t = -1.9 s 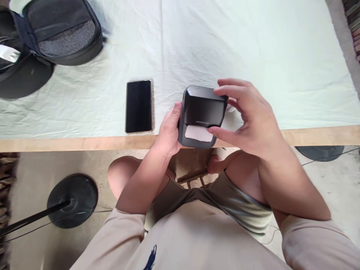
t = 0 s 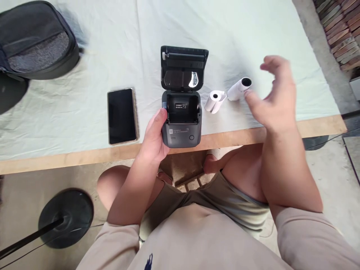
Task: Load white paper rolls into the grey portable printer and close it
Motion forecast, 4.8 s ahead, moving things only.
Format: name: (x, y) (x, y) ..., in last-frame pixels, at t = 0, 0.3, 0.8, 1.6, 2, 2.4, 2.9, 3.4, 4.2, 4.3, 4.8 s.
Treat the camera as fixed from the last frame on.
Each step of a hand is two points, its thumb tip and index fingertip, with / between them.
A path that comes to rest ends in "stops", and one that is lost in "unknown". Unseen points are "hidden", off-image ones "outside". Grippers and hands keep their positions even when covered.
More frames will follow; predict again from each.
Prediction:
white paper roll with narrow core: (214, 101) (210, 100) (209, 105) (182, 125) (186, 135) (183, 135) (185, 137) (184, 118) (241, 85) (224, 92) (207, 101)
left hand: (168, 104)/(175, 107) (166, 104)/(175, 109) (166, 105)/(177, 109) (180, 116)/(176, 111) (182, 127)/(176, 107) (177, 115)/(179, 110) (168, 105)/(175, 109) (164, 106)/(180, 109) (170, 105)/(179, 109) (168, 106)/(178, 109) (166, 103)/(178, 108)
right hand: (243, 97)/(254, 66) (209, 106)/(201, 91) (185, 112)/(174, 95) (181, 132)/(182, 135) (200, 106)/(200, 92) (186, 120)/(188, 92) (191, 132)/(188, 96) (207, 88)/(220, 98) (227, 90)/(231, 79) (211, 100)/(217, 88) (242, 85)/(253, 65)

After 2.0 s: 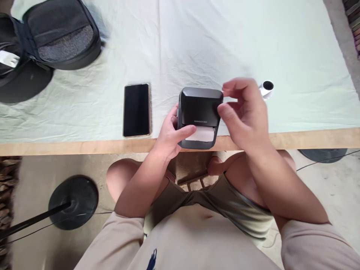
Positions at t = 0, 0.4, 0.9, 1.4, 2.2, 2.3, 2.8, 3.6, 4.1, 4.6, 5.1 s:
thin white paper roll with wide core: (265, 90) (265, 90) (265, 90) (265, 90) (265, 90) (265, 90) (265, 90) (210, 108) (195, 111) (199, 127) (196, 138)
white paper roll with narrow core: (201, 133) (198, 133) (199, 135) (201, 116) (267, 86) (245, 92) (226, 102) stops
left hand: (198, 124)/(192, 105) (195, 112)/(195, 107) (186, 102)/(191, 106) (182, 102)/(195, 107) (188, 102)/(195, 107) (186, 102)/(194, 106) (183, 100)/(194, 105) (190, 103)/(196, 106) (191, 109)/(191, 106) (200, 125)/(191, 107) (192, 116)/(193, 110)
right hand: (219, 105)/(221, 91) (202, 118)/(206, 90) (206, 131)/(206, 94) (233, 86)/(245, 97) (249, 90)/(254, 79) (229, 99)/(236, 88) (262, 86)/(278, 66) (220, 118)/(198, 105) (192, 129)/(196, 132) (225, 102)/(222, 74) (199, 127)/(205, 91)

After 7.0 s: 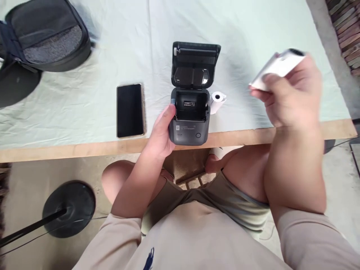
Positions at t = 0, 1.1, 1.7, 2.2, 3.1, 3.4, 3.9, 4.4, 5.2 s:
thin white paper roll with wide core: (277, 70) hidden (245, 87) (245, 87) (245, 87) (245, 87) (245, 87) (245, 87) (253, 79)
white paper roll with narrow core: (217, 101) (249, 79) (191, 111) (195, 129) (193, 130) (193, 133) (197, 110) (198, 113) (217, 103)
left hand: (173, 97)/(185, 103) (177, 100)/(186, 102) (175, 100)/(184, 104) (196, 127)/(185, 106) (167, 100)/(184, 105) (172, 99)/(183, 105) (180, 102)/(189, 105) (183, 104)/(187, 105) (168, 99)/(180, 102)
right hand: (259, 78)/(272, 64) (224, 101)/(255, 66) (191, 116)/(193, 124) (215, 103)/(218, 117) (203, 114)/(202, 84) (200, 129)/(200, 92) (204, 105)/(199, 102) (203, 117)/(196, 98) (222, 105)/(229, 80)

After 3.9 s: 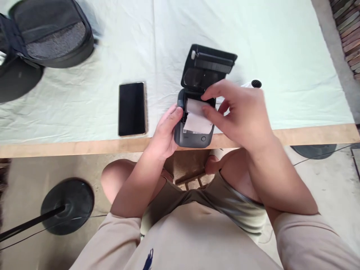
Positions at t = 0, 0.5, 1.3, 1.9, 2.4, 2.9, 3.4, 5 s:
thin white paper roll with wide core: (253, 86) (253, 86) (257, 80) (259, 77) (246, 87) (200, 101) (191, 110) (192, 135)
white paper roll with narrow core: (198, 110) (199, 113) (219, 103) stops
left hand: (181, 102)/(190, 105) (184, 104)/(189, 104) (170, 98)/(182, 101) (172, 95)/(183, 100) (180, 100)/(186, 104) (183, 102)/(188, 101) (189, 111)/(187, 104) (171, 97)/(185, 104)
right hand: (206, 105)/(201, 102) (204, 118)/(198, 98) (223, 105)/(232, 81) (252, 81)/(271, 54) (223, 109)/(239, 61) (210, 110)/(194, 98) (191, 125)/(193, 128) (200, 128)/(200, 88)

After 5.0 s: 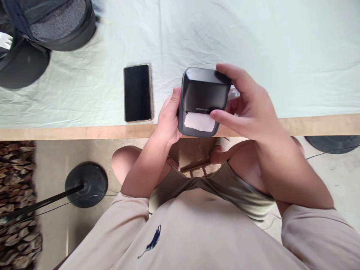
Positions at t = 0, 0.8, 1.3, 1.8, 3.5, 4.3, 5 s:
grey portable printer: (202, 102) (206, 102) (203, 99) (193, 93) (200, 95) (199, 93) (204, 100)
thin white paper roll with wide core: (200, 121) (209, 102) (328, 44) (270, 64) stops
white paper roll with narrow core: (233, 93) (233, 93) (233, 93) (233, 93) (266, 56) (198, 101) (205, 120)
left hand: (179, 77)/(194, 87) (198, 86)/(202, 90) (185, 79)/(193, 87) (161, 78)/(187, 73) (190, 80)/(197, 83) (192, 89)/(194, 90) (205, 113)/(194, 87)
right hand: (209, 114)/(212, 67) (216, 105)/(210, 93) (316, 51)/(290, 23) (260, 79)/(287, 38) (238, 82)/(259, 10) (204, 109)/(205, 116) (207, 98)/(214, 62)

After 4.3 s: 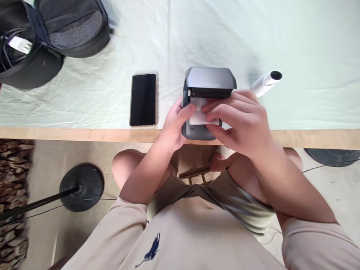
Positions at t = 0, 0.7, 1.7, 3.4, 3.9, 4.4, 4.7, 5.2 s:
grey portable printer: (204, 103) (208, 110) (208, 112) (206, 108) (205, 107) (207, 107) (208, 108) (204, 107)
thin white paper roll with wide core: (267, 83) (267, 83) (267, 83) hidden (273, 75) (244, 88) (221, 99) (204, 105)
white paper roll with narrow core: (202, 110) (208, 129) (203, 129) (234, 95) stops
left hand: (197, 100)/(199, 100) (209, 122)/(199, 97) (184, 88)/(195, 99) (186, 92)/(201, 98) (192, 94)/(196, 98) (195, 95)/(201, 98) (200, 99)/(204, 97) (200, 101)/(199, 101)
right hand: (208, 119)/(209, 125) (212, 109)/(219, 77) (214, 124)/(218, 94) (249, 95)/(262, 68) (257, 85)/(278, 56) unknown

